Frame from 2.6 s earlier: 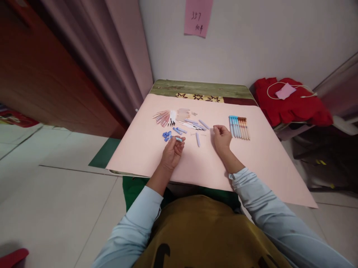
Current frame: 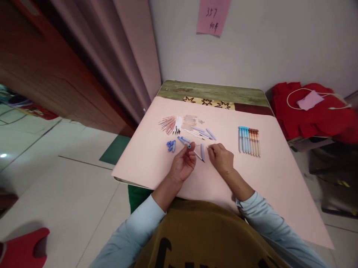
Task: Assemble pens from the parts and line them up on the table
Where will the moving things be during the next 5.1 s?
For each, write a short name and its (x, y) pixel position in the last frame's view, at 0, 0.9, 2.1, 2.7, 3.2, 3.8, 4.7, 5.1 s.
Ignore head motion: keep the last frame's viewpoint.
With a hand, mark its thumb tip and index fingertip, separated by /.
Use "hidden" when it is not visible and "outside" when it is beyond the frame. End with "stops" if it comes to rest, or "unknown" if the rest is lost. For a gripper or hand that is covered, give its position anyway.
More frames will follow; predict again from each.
light blue pen upper barrel: (187, 145) (193, 146) (187, 149) (183, 150) (185, 149) (185, 145) (187, 151) (175, 148)
left hand: (188, 146)/(192, 142) (191, 145)/(195, 144) (189, 151)/(190, 148) (182, 150)/(184, 149) (186, 149)/(187, 149) (186, 145)/(187, 145) (191, 150)/(191, 152) (176, 147)/(177, 149)
right hand: (211, 148)/(210, 149) (206, 147)/(203, 144) (198, 141)/(199, 143) (217, 143)/(216, 143) (209, 143)/(206, 143) (201, 143)/(201, 142) (194, 154)/(195, 155) (203, 149)/(205, 152)

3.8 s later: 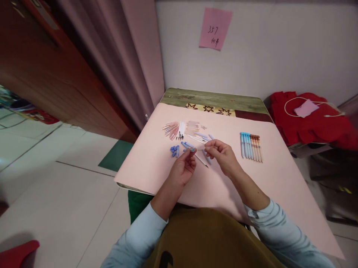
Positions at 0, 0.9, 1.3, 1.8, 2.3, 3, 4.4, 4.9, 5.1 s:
light blue pen upper barrel: (190, 150) (192, 156) (180, 153) (184, 154) (190, 156) (173, 143) (184, 141) (186, 144) (185, 145)
lavender pen lower barrel: (208, 158) (208, 158) (208, 158) (208, 158) (208, 158) (213, 155) (205, 157) (210, 155) (216, 162)
white ink refill: (201, 160) (201, 160) (201, 160) (197, 156) (197, 158) (186, 148) (196, 150) (200, 149) (203, 155)
left hand: (190, 149)/(191, 149) (195, 155)/(195, 156) (181, 152)/(182, 153) (183, 155)/(184, 153) (192, 157)/(193, 156) (175, 143)/(177, 140) (186, 141)/(187, 139) (188, 145)/(190, 144) (187, 145)/(188, 143)
right hand: (206, 148)/(206, 147) (200, 159)/(201, 160) (208, 153)/(210, 156) (203, 163)/(205, 163) (203, 163)/(206, 168) (213, 154)/(214, 159) (209, 159)/(207, 160) (211, 161)/(211, 158) (213, 161)/(213, 157)

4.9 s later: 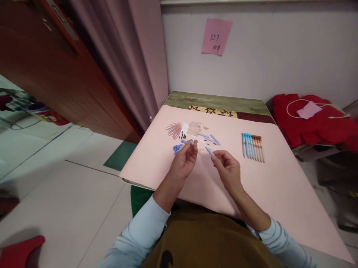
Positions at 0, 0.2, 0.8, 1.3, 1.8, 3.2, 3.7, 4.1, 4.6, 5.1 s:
light blue pen upper barrel: (188, 141) (187, 142) (187, 149) (193, 153) (184, 155) (175, 150) (178, 155) (183, 162) (193, 153) (209, 143)
lavender pen lower barrel: (210, 152) (216, 158) (216, 163) (221, 168) (210, 167) (188, 159) (187, 166) (192, 174) (202, 166) (214, 154)
white ink refill: (201, 146) (203, 151) (203, 155) (206, 158) (197, 159) hidden hidden hidden hidden hidden
left hand: (190, 143)/(191, 142) (189, 142)/(190, 141) (193, 148)/(193, 150) (200, 152)/(199, 153) (194, 154)/(192, 155) (182, 151)/(184, 151) (184, 156)/(187, 158) (190, 164)/(188, 168) (204, 159)/(203, 163) (179, 160)/(171, 147)
right hand: (212, 157)/(212, 155) (214, 158)/(213, 154) (212, 161)/(211, 157) (216, 164)/(217, 162) (207, 166)/(210, 157) (195, 160)/(197, 163) (191, 167)/(192, 166) (193, 175)/(196, 171) (203, 168)/(204, 170) (217, 156)/(217, 155)

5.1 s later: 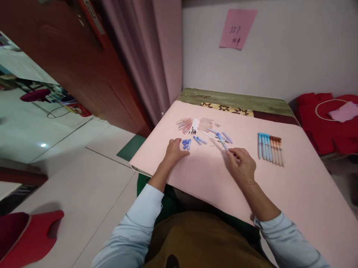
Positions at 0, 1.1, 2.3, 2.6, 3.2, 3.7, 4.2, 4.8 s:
light blue pen upper barrel: (220, 138) (252, 141) (214, 148) (214, 148) (221, 152) (218, 149) (217, 149) (219, 147)
lavender pen lower barrel: (226, 149) (249, 152) (217, 157) (217, 158) (223, 162) (224, 161) (226, 162) (229, 158)
blue pen cap with clip: hidden hidden hidden (187, 144) (191, 147) (202, 146) (212, 142) (214, 140)
left hand: (187, 153)/(181, 140) (227, 158)/(222, 154) (183, 143)/(188, 139) (185, 144)/(187, 143) (191, 149)/(191, 145) (202, 142)/(202, 143) (211, 137)/(212, 135) (214, 134)/(214, 132)
right hand: (229, 152)/(228, 151) (246, 158)/(244, 157) (218, 162)/(218, 161) (218, 163)/(218, 162) (223, 165)/(223, 161) (224, 165)/(224, 162) (228, 169)/(226, 165) (230, 163)/(228, 161)

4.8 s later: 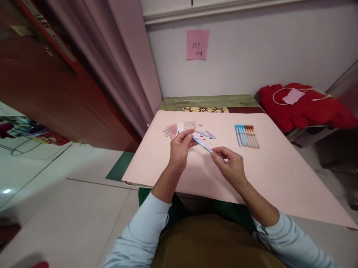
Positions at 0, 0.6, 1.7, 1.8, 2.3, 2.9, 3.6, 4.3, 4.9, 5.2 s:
light blue pen upper barrel: (200, 143) (194, 143) (258, 130) (257, 130) (257, 131) stops
lavender pen lower barrel: (210, 150) (201, 153) (262, 139) (259, 138) (260, 140) stops
blue pen cap with clip: (195, 138) (191, 136) (256, 124) (255, 125) stops
lavender pen lower barrel: hidden hidden (205, 133) (205, 133) (205, 133) (205, 133) (205, 134) (203, 138) (207, 140) (207, 140)
left hand: (193, 133)/(194, 131) (196, 137)/(191, 135) (207, 157)/(209, 156) (207, 157)/(209, 156) (207, 159)/(209, 158) (193, 157)/(193, 156) (175, 145)/(173, 145) (184, 150)/(183, 147) (184, 148)/(184, 143) (188, 152)/(188, 151)
right hand: (212, 155)/(211, 154) (203, 158)/(204, 159) (263, 137)/(263, 139) (261, 137)/(262, 138) (261, 138)/(262, 140) (212, 132)/(211, 133) (210, 137)/(209, 136) (209, 140)/(209, 140) (212, 142)/(212, 142) (213, 137)/(211, 137)

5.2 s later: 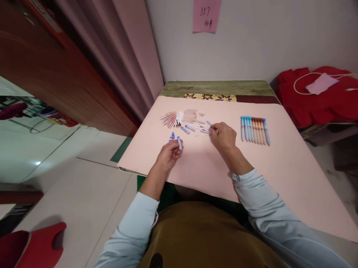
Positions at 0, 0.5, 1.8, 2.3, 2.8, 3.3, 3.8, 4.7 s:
white ink refill: hidden hidden hidden hidden (195, 126) (192, 124) (189, 126) (184, 127)
right hand: (212, 129)/(211, 129) (196, 135)/(196, 137) (185, 150)/(185, 148) (211, 136)/(211, 137) (214, 132)/(213, 131) (203, 125)/(202, 125) (202, 124)/(202, 123) (198, 131)/(195, 130)

